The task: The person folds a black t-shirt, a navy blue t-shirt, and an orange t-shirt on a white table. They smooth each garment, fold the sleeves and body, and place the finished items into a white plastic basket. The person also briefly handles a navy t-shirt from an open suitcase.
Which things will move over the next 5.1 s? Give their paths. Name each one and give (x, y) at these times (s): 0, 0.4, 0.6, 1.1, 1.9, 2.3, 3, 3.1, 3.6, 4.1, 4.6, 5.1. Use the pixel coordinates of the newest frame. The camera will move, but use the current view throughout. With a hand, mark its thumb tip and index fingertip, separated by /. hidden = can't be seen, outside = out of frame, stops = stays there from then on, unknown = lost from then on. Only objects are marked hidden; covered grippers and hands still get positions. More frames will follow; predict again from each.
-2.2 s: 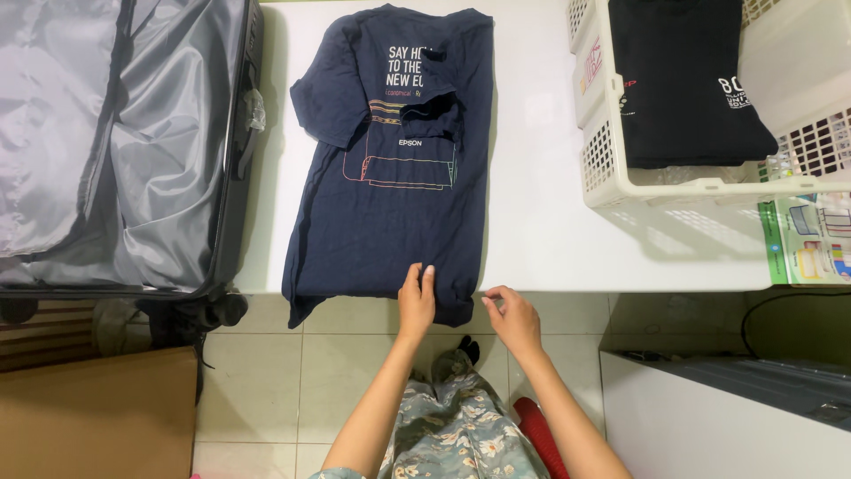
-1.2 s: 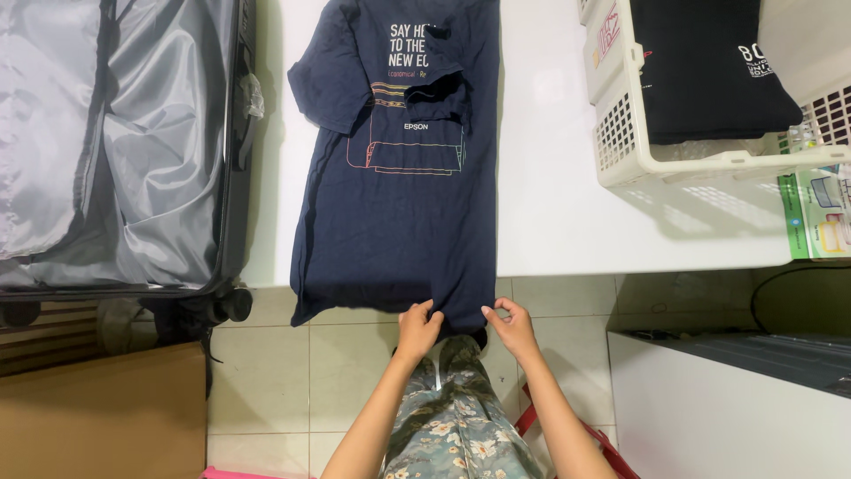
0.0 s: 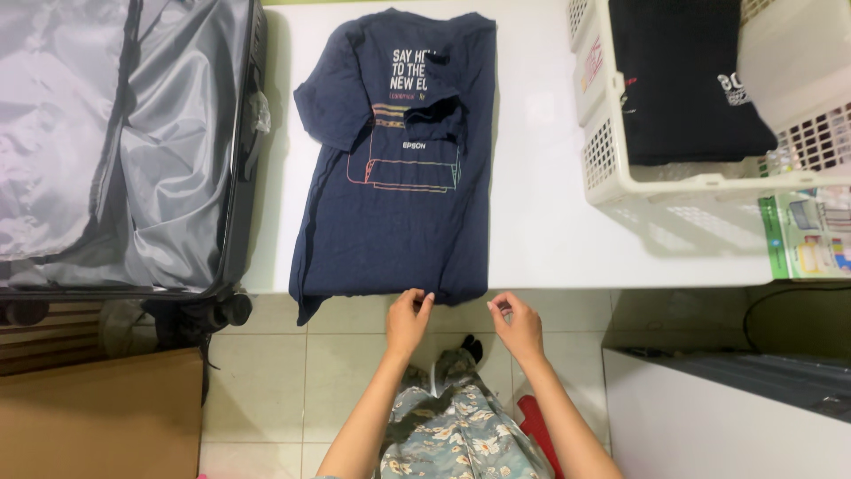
navy blue Epson t-shirt: (399, 162) (398, 157) (402, 161) (401, 160) (396, 149) (402, 156) (400, 150) (400, 146) (400, 143) (404, 144) (403, 139) (396, 142)
left hand: (431, 294)/(424, 294) (437, 261)/(426, 258) (451, 229)/(440, 238) (463, 153)/(451, 155) (435, 111)/(415, 98) (421, 82)/(413, 82) (399, 67)/(390, 54) (397, 58)/(393, 52) (462, 114)/(456, 114) (451, 124)/(454, 95) (403, 127)/(408, 107) (396, 143)/(402, 132)
right hand: (490, 304)/(495, 306) (490, 260)/(495, 262) (486, 236)/(492, 239) (483, 186)/(488, 191) (483, 147)/(483, 146) (485, 81)/(481, 65) (480, 42)/(486, 35) (482, 42)/(486, 37) (476, 55)/(484, 44) (481, 77)/(489, 48) (447, 151)/(461, 123) (467, 151)/(469, 141)

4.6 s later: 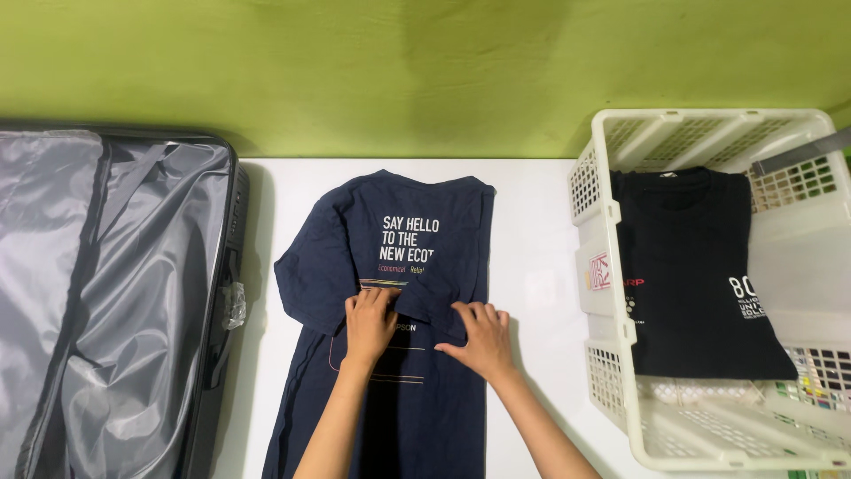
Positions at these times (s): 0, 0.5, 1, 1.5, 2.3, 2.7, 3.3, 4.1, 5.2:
navy blue Epson t-shirt: (391, 327) (383, 333) (386, 328) (378, 328) (387, 319) (354, 332) (378, 321) (392, 311) (382, 309)
left hand: (392, 310)/(397, 291) (384, 333)/(390, 323) (402, 339)/(399, 323) (465, 319)/(448, 278) (310, 311)/(298, 298) (283, 298)/(279, 283) (301, 270)/(302, 255) (335, 203)/(349, 179) (330, 272)/(328, 269)
right hand: (442, 340)/(456, 308) (464, 341)/(465, 331) (465, 332)/(471, 318) (452, 263)/(456, 237) (398, 275)/(396, 249) (298, 322)/(298, 277) (380, 224)/(379, 212) (408, 206)/(421, 199) (359, 285)/(346, 268)

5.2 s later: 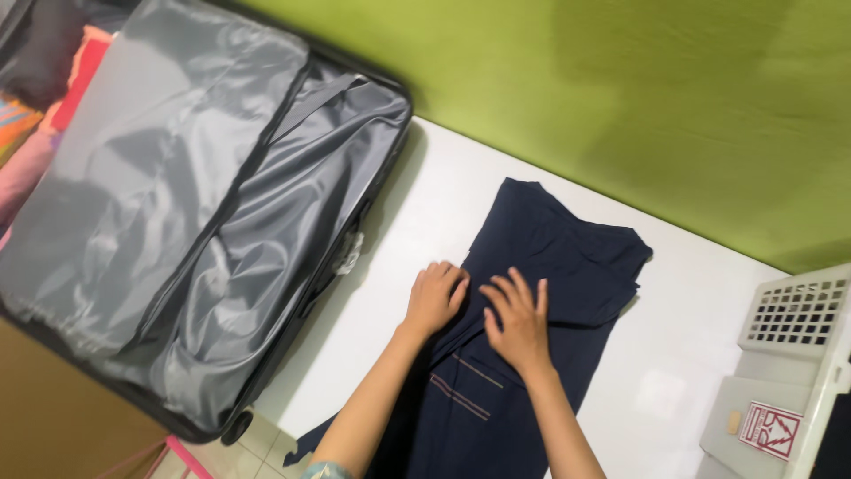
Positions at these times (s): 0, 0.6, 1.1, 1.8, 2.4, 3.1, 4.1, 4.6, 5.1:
navy blue Epson t-shirt: (503, 349) (497, 367) (483, 374) (481, 391) (492, 417) (500, 385) (513, 396) (513, 391) (521, 372)
left hand: (466, 284)/(465, 279) (385, 422)/(381, 387) (336, 466)/(331, 443) outside outside outside/(384, 467) outside (384, 475)/(390, 458) (403, 428)/(415, 415)
right hand: (489, 312)/(486, 289) (436, 374)/(428, 356) (397, 424)/(386, 408) (396, 446)/(406, 438) (403, 475)/(420, 476) outside outside (442, 441)/(463, 434) (466, 369)/(471, 364)

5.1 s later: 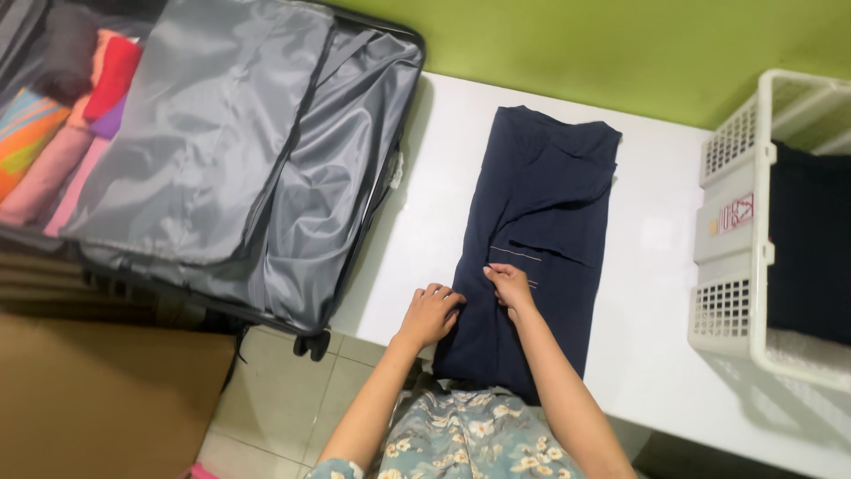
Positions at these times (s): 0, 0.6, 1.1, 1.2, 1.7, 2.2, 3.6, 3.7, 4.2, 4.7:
navy blue Epson t-shirt: (535, 249) (521, 244) (514, 247) (512, 247) (514, 238) (511, 239) (517, 221) (516, 216) (519, 232) (525, 234)
left hand: (454, 312)/(461, 299) (448, 268)/(466, 251) (459, 241)/(464, 237) (463, 231)/(465, 228) (482, 159)/(495, 139) (495, 128)/(497, 115) (489, 109)/(484, 99) (491, 122)/(486, 113) (474, 219)/(484, 205) (480, 219)/(485, 213)
right hand: (487, 268)/(489, 267) (492, 249)/(497, 251) (506, 234)/(511, 235) (508, 226)/(514, 230) (541, 184)/(547, 194) (574, 173)/(595, 182) (490, 214)/(493, 198) (510, 210)/(507, 184) (541, 219)/(541, 208) (545, 223)/(549, 211)

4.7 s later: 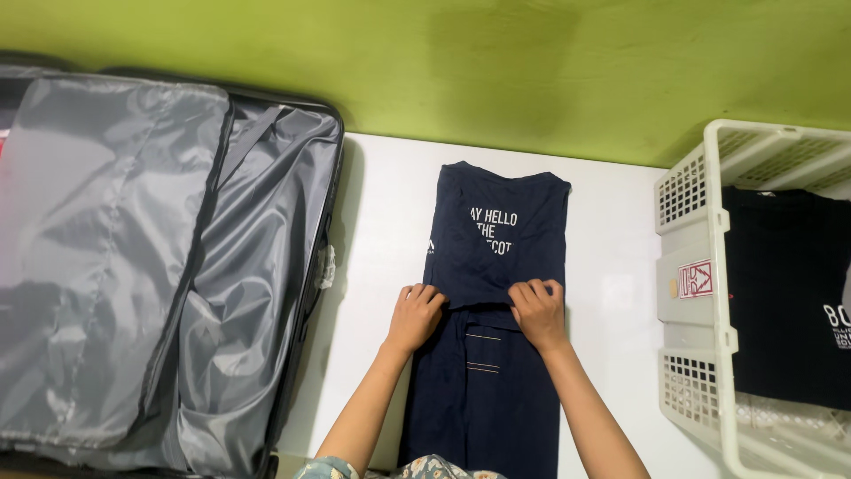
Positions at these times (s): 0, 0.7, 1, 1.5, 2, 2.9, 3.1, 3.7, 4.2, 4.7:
navy blue Epson t-shirt: (489, 319) (492, 328) (495, 327) (495, 331) (498, 353) (499, 336) (500, 339) (507, 355) (533, 455) outside
left hand: (438, 306)/(442, 299) (454, 346)/(447, 337) (452, 368)/(454, 363) (448, 427)/(447, 403) outside (424, 476)/(419, 470) outside outside outside outside
right hand: (510, 301)/(511, 291) (499, 331)/(505, 321) (460, 350)/(467, 344) (468, 372)/(477, 355) (470, 450)/(482, 438) outside/(541, 478) outside/(567, 463) outside outside outside

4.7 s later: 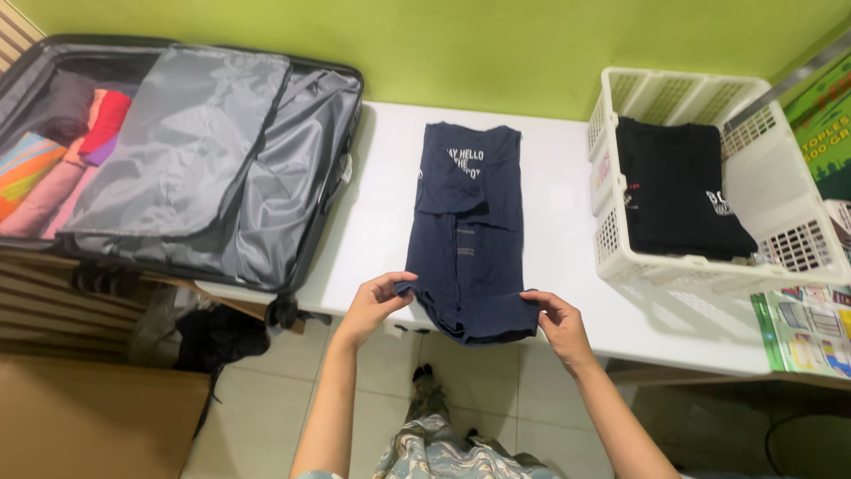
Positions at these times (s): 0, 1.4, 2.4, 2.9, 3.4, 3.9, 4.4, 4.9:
navy blue Epson t-shirt: (467, 233) (463, 165) (459, 197) (460, 198) (467, 129) (477, 102) (458, 196) (457, 198)
left hand: (409, 300)/(416, 280) (428, 107)/(432, 108) (421, 132)/(414, 132) (426, 136)/(418, 139) (435, 75)/(429, 76) (419, 111)/(415, 100) (395, 252)/(399, 238) (393, 253)/(397, 242)
right hand: (536, 315)/(522, 297) (516, 152)/(510, 137) (507, 152)/(513, 158) (498, 149)/(505, 150) (520, 94)/(532, 92) (533, 132)/(538, 117) (502, 271)/(496, 259) (490, 275)/(487, 267)

